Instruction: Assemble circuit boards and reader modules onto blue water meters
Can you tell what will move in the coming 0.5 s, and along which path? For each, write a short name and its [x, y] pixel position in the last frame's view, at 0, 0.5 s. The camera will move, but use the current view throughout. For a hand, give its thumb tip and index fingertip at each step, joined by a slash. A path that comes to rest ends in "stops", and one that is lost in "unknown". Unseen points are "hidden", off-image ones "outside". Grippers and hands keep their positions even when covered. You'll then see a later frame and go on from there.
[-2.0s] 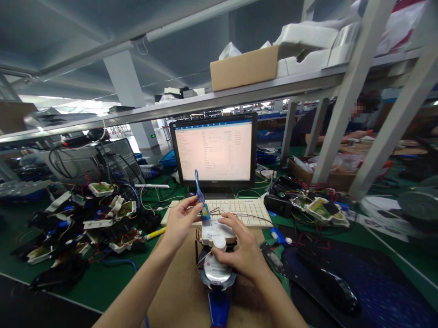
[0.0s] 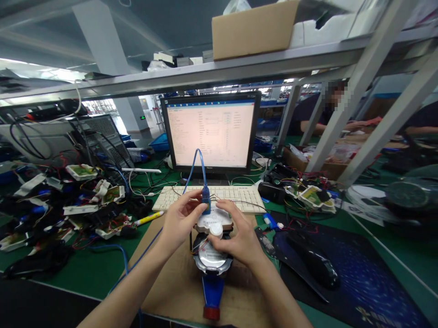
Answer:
right hand: [214, 235]/[217, 206] [255, 240]/[260, 207]

